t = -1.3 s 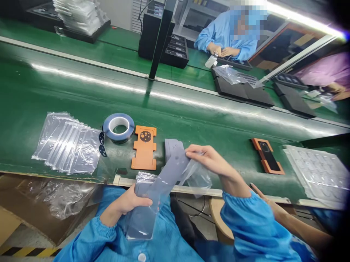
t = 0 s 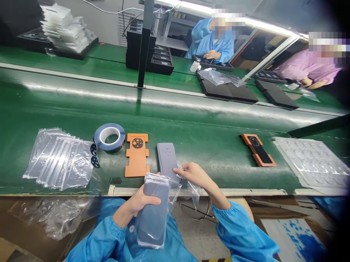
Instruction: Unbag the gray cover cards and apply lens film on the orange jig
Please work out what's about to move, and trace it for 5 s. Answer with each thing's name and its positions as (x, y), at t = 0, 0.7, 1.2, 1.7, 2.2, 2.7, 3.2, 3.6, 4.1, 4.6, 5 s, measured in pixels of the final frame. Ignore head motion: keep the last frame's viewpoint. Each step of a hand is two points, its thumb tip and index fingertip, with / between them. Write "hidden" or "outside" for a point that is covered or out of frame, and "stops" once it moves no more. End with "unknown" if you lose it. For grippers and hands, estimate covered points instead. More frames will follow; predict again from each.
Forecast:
stack of bagged gray cover cards: (153, 212) (141, 218) (142, 217) (143, 217) (139, 217) (139, 216) (139, 217) (137, 218) (135, 213) stops
bunch of empty clear plastic bags: (191, 190) (177, 220) (184, 209) (179, 212) (195, 172) (190, 177) (179, 210) (172, 215) (177, 200) (188, 162) (192, 177)
gray cover card: hidden hidden hidden (145, 216) (173, 166) (166, 166) (165, 161) (165, 161) (165, 161) hidden hidden
gray cover card: hidden hidden hidden hidden hidden hidden hidden (135, 216) (144, 197) (167, 163) (161, 160)
left hand: (162, 203)/(165, 182) (151, 209)/(154, 197) (147, 207)/(148, 195) (150, 209)/(148, 191) (148, 211)/(149, 198) (148, 208)/(150, 198) (145, 207)/(147, 195) (146, 208)/(145, 194) (147, 207)/(148, 191) (143, 201)/(145, 193) (145, 200)/(148, 193)
right hand: (174, 169)/(185, 178) (164, 194)/(164, 192) (168, 189)/(162, 180) (152, 197)/(156, 193) (178, 152)/(174, 150) (175, 155)/(173, 155) (176, 188)/(167, 185) (150, 194)/(155, 199) (162, 178)/(163, 183) (171, 146)/(170, 145) (179, 158)/(175, 159)

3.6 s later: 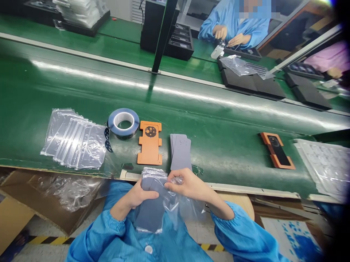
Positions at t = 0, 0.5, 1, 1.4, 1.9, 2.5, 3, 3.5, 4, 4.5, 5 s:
bunch of empty clear plastic bags: (188, 205) (194, 192) (204, 155) (211, 170) (190, 193) (182, 197) (181, 199) (181, 200) (182, 200) (192, 188) (204, 154)
gray cover card: (153, 202) (164, 185) (185, 154) (182, 150) (182, 150) (182, 150) (182, 150) (182, 150) (182, 150) (182, 150) hidden
gray cover card: hidden hidden hidden hidden hidden hidden (151, 200) (151, 199) (152, 199) (166, 181) (184, 156)
left hand: (160, 195)/(157, 182) (161, 195)/(161, 179) (158, 189)/(159, 181) (161, 188)/(162, 181) (159, 188)/(162, 181) (157, 190)/(155, 179) (158, 191)/(155, 177) (158, 192)/(156, 176) (160, 193)/(158, 178) (162, 196)/(163, 179) (158, 194)/(158, 185)
right hand: (165, 183)/(169, 187) (179, 168)/(178, 173) (188, 137)/(185, 136) (198, 150)/(191, 150) (177, 172)/(183, 172) (177, 175)/(184, 176) (159, 181)/(166, 184) (164, 176)/(165, 179) (165, 180)/(166, 181) (177, 164)/(176, 168) (189, 136)/(188, 134)

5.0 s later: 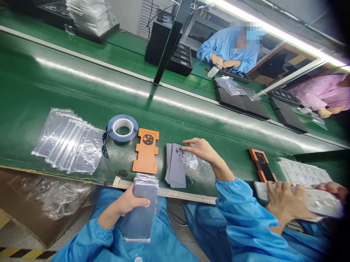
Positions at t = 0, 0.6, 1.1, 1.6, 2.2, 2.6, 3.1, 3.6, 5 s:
bunch of empty clear plastic bags: (198, 166) (180, 216) (181, 213) (179, 213) (180, 215) (184, 213) (205, 175) (210, 177) (171, 219)
gray cover card: hidden hidden (145, 213) (146, 212) (146, 211) (150, 207) (182, 167) (176, 165) (176, 165)
left hand: (151, 205)/(152, 195) (155, 205)/(157, 194) (152, 203)/(150, 187) (155, 204)/(153, 186) (156, 206)/(155, 189) (156, 207)/(156, 187) (151, 205)/(151, 195) (153, 204)/(152, 195) (151, 206)/(151, 189)
right hand: (184, 147)/(184, 145) (173, 193)/(175, 193) (160, 189)/(161, 193) (158, 192)/(161, 192) (159, 197)/(163, 195) (161, 190)/(164, 194) (193, 153)/(192, 156) (194, 157)/(205, 164) (152, 195)/(158, 196)

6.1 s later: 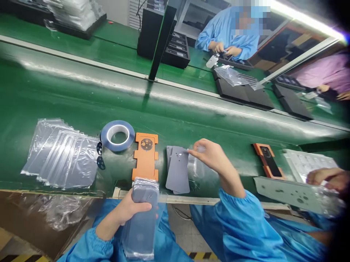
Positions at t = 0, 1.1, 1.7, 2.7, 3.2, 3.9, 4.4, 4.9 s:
stack of bagged gray cover cards: (141, 220) (137, 240) (142, 235) (140, 232) (140, 233) (136, 233) (138, 236) (139, 233)
bunch of empty clear plastic bags: (201, 167) (187, 223) (176, 235) (169, 237) (191, 206) (197, 170) (212, 224) (178, 233)
gray cover card: (178, 169) (178, 182) (187, 182) (187, 182) (187, 182) hidden hidden hidden
gray cover card: hidden hidden hidden (141, 230) (166, 203) (181, 165) (180, 170) (180, 170)
left hand: (152, 206)/(151, 197) (149, 227)/(147, 212) (151, 225)/(152, 206) (151, 221)/(149, 201) (155, 228)/(154, 206) (148, 218)/(148, 205) (151, 226)/(152, 209) (150, 222)/(150, 204)
right hand: (191, 152)/(195, 154) (170, 195)/(173, 175) (165, 210)/(158, 205) (154, 210)/(157, 212) (180, 181)/(178, 179) (187, 153)/(190, 146) (188, 196)/(185, 195) (158, 207)/(159, 192)

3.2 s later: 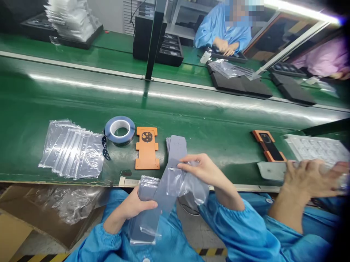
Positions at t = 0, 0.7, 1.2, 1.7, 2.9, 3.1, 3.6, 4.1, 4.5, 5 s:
bunch of empty clear plastic bags: (190, 186) (196, 157) (208, 196) (179, 208) (172, 218) (174, 219) (175, 220) (183, 215) (200, 170) (196, 151)
gray cover card: (168, 188) (181, 155) (179, 156) (179, 156) (179, 156) (179, 156) (179, 156) (179, 156) hidden hidden
gray cover card: hidden hidden hidden hidden (146, 213) (147, 214) (147, 213) (154, 211) (178, 170) (178, 157)
left hand: (158, 205)/(157, 190) (151, 197)/(151, 189) (154, 202)/(155, 191) (153, 200)/(154, 188) (155, 204)/(153, 186) (157, 206)/(155, 187) (158, 206)/(156, 187) (161, 207)/(161, 190) (160, 208)/(156, 192) (154, 207)/(150, 192)
right hand: (178, 164)/(177, 164) (185, 142)/(188, 136) (186, 175)/(184, 176) (160, 188)/(161, 177) (157, 195)/(161, 189) (157, 195)/(162, 194) (158, 195)/(163, 195) (166, 189)/(167, 192) (189, 149)/(188, 151) (198, 137)/(197, 136)

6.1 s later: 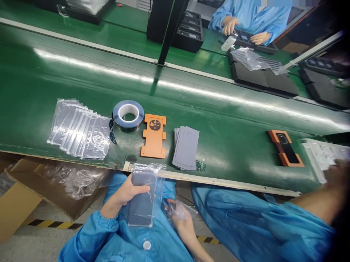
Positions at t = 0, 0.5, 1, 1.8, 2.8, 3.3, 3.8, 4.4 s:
stack of bagged gray cover cards: (142, 196) (146, 197) (151, 197) (149, 198) (151, 199) stops
bunch of empty clear plastic bags: (178, 213) (173, 187) (191, 187) (188, 186) (205, 180) (187, 188) (176, 196) (183, 191)
gray cover card: hidden hidden (154, 198) (166, 196) (185, 146) stops
gray cover card: hidden hidden hidden hidden hidden (152, 200) (154, 201) (159, 201)
left hand: (152, 188)/(151, 181) (155, 190)/(153, 177) (161, 192)/(159, 181) (165, 197)/(165, 182) (163, 194)/(161, 183) (157, 192)/(159, 185) (161, 193)/(157, 179) (166, 195)/(165, 179)
right hand: (171, 211)/(169, 200) (164, 183)/(163, 178) (180, 180)/(183, 186) (179, 176)/(178, 181) (198, 167)/(192, 158) (186, 185)/(187, 177) (165, 190)/(167, 187) (170, 187)/(175, 181)

